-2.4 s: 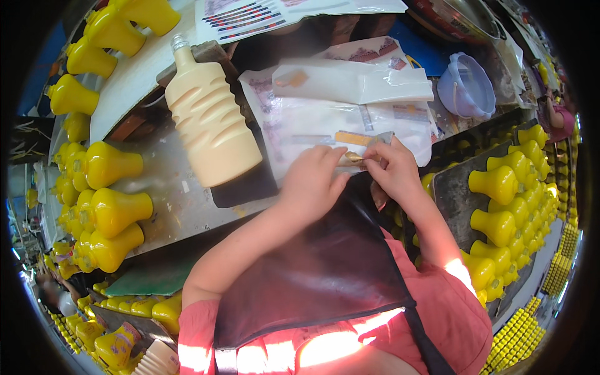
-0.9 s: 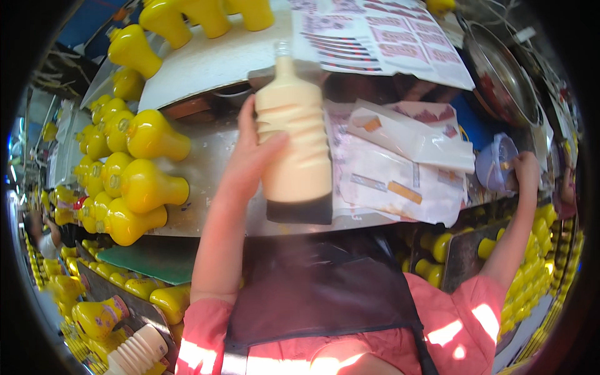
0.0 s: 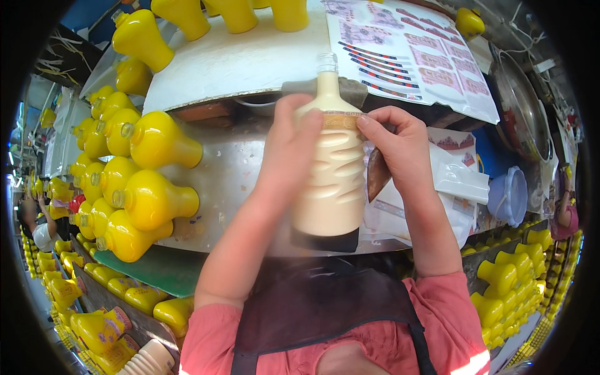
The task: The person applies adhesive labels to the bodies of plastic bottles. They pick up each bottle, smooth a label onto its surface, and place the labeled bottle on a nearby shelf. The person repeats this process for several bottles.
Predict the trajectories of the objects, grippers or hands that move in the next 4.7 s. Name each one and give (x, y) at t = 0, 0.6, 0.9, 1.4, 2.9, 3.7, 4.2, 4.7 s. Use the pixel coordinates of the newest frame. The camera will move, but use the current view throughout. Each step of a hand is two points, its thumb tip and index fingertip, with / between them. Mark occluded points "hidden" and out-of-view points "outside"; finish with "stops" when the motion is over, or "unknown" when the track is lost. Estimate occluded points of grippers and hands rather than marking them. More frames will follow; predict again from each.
brown flat scraper: (377, 174) (375, 177) (375, 178) (376, 175) (377, 196) (379, 190) (388, 182) (377, 173)
gold band label: (337, 120) (333, 123) (333, 125) (331, 125) (322, 127) (333, 125) stops
left hand: (316, 111)/(309, 102) (305, 111)/(305, 100) (318, 119)/(307, 103) (315, 117)/(306, 102) (304, 134)/(286, 110) (330, 158)/(286, 107) (315, 137)/(299, 103) (306, 110)/(309, 103)
right hand: (360, 119)/(360, 122) (356, 120)/(351, 111) (350, 122)/(346, 113) (354, 118)/(347, 112) (360, 139)/(347, 125) (354, 150)/(355, 113) (363, 134)/(364, 113) (356, 120)/(351, 110)

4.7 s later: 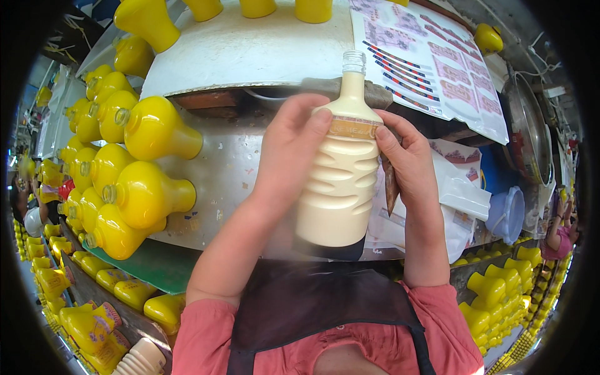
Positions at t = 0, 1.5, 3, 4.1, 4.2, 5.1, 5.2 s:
brown flat scraper: (390, 184) (408, 136) (384, 176) (412, 130) (414, 126) (324, 150) (340, 135)
left hand: (326, 111)/(328, 103) (320, 109)/(317, 100) (289, 107)/(316, 105) (296, 105)/(330, 106) (290, 105)/(333, 106) stops
right hand: (375, 127)/(369, 115) (419, 109)/(402, 104) (371, 117)/(364, 115) (417, 117)/(413, 108) (425, 118)/(423, 108) (351, 180)/(327, 161) (351, 145)/(336, 123)

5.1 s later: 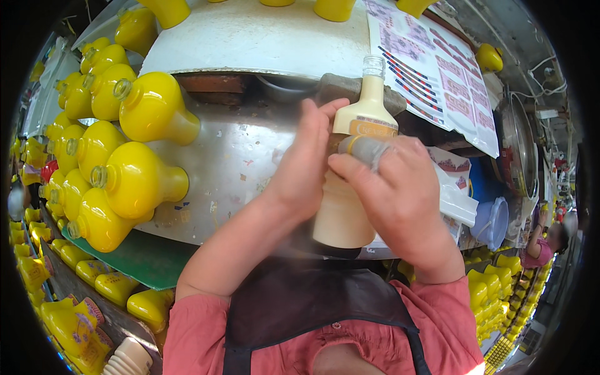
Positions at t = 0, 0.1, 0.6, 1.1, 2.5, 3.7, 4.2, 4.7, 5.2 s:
cream ribbed bottle: (354, 172) (356, 173) (352, 172) (348, 170) (345, 168) (352, 168) (336, 168) (331, 163) (339, 163)
brown flat scraper: (341, 146) (362, 133) (380, 119) (393, 109) (402, 111) (399, 101) (389, 108) (399, 115) (443, 155)
gold band label: (371, 128) (371, 128) (367, 124) (358, 127) (358, 128) (360, 124) (347, 118) (345, 116) (358, 119)
left hand: (305, 98)/(348, 103) (306, 99)/(350, 103) (293, 98)/(345, 103) (339, 108)/(342, 105) (354, 157)/(334, 112) (336, 111)/(343, 101) (319, 103)/(334, 109) (310, 113)/(306, 96) (340, 183)/(300, 129)
right hand: (363, 178)/(344, 157) (370, 144)/(361, 121) (353, 149)/(335, 137) (400, 103)/(409, 80) (411, 105)/(415, 90) (413, 92)/(417, 72) (406, 103)/(410, 85) (405, 113)/(419, 98) (449, 156)/(453, 139)

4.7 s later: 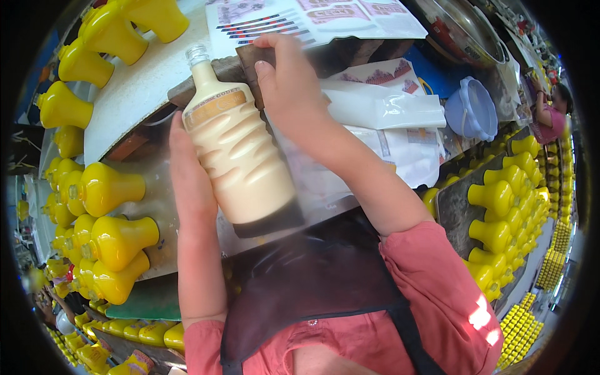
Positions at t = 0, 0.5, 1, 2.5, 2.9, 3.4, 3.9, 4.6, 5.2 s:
cream ribbed bottle: (236, 150) (235, 148) (234, 143) (235, 149) (235, 149) (235, 149) (230, 143) (237, 140) (245, 136)
brown flat scraper: (253, 71) (340, 71) (406, 201) (420, 169) (427, 193) (458, 189) (482, 123) (330, 229) (329, 208)
gold band label: (217, 107) (214, 105) (213, 105) (215, 106) (215, 106) (215, 106) (209, 101) (216, 99) (223, 91)
clear label with gold emblem: hidden hidden (423, 138) (423, 138) (430, 154) (434, 160) (469, 101) (250, 203) (256, 190)
left hand: (180, 129)/(185, 112) (234, 166)/(190, 142) (239, 187)/(198, 164) (399, 164)/(397, 144) (413, 156)/(416, 137) (400, 176)/(393, 176) (235, 197)/(203, 174) (229, 214)/(210, 175) (228, 190)/(214, 169)
right hand: (258, 65)/(262, 42) (345, 69)/(341, 49) (405, 166)/(403, 168) (419, 138)/(420, 128) (421, 160)/(422, 157) (447, 154)/(444, 154) (473, 107)/(477, 108) (280, 184)/(279, 188) (294, 165)/(295, 146)

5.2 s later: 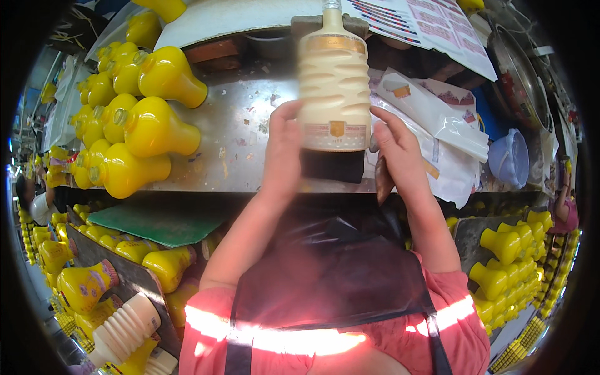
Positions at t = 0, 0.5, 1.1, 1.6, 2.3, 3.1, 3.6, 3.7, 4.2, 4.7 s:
brown flat scraper: (382, 180) (377, 182) (379, 184) (378, 183) (370, 206) (395, 180) (378, 188) stops
clear label with gold emblem: (337, 130) (337, 133) (338, 130) (338, 131) (315, 128) (354, 128) (338, 132) stops
left hand: (307, 121)/(296, 101) (312, 129)/(299, 107) (307, 126)/(299, 102) (313, 131)/(300, 105) (323, 145)/(300, 104) (347, 144)/(307, 104) (308, 130)/(299, 111) (310, 129)/(299, 112) (311, 130)/(299, 111) (314, 130)/(299, 111)
right hand: (371, 127)/(371, 116) (358, 134)/(355, 117) (363, 132)/(363, 109) (357, 134)/(358, 112) (366, 151)/(367, 118) (385, 141)/(360, 126) (360, 135)/(356, 116) (360, 135)/(356, 116) (362, 133)/(356, 118) (363, 132)/(355, 119)

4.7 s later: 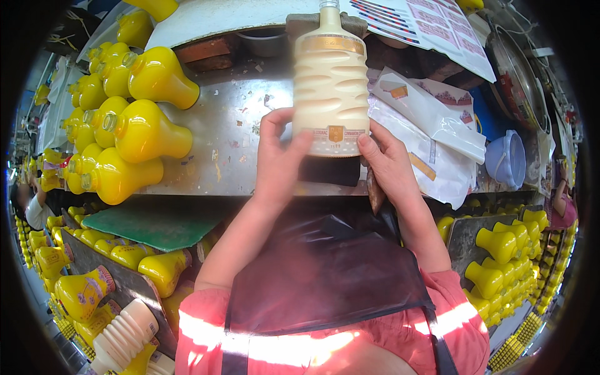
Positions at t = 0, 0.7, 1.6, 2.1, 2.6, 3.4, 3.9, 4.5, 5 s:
brown flat scraper: (375, 190) (354, 137) (385, 147) (375, 143) (338, 150) (370, 160) (372, 160) (357, 163) (371, 160)
gold band label: (331, 44) (331, 44) (331, 44) (339, 40) (338, 41) (329, 44) (343, 40) (342, 41) (329, 45)
clear label with gold emblem: (336, 135) (324, 134) (332, 134) (355, 134) (353, 132) (330, 134) (347, 138) (339, 135) (333, 133)
left hand: (310, 133)/(294, 112) (324, 142)/(292, 107) (309, 138)/(290, 107) (335, 151)/(313, 110) (334, 150)/(309, 111) (316, 147)/(290, 110) (333, 149)/(323, 111) (330, 150)/(319, 113) (309, 129)/(289, 108)
right hand: (360, 134)/(351, 120) (356, 135)/(357, 110) (389, 138)/(397, 124) (371, 170)/(369, 148) (352, 159)/(352, 137) (381, 148)/(387, 136) (380, 144)/(387, 129) (368, 147)/(374, 133) (376, 148)/(382, 137)

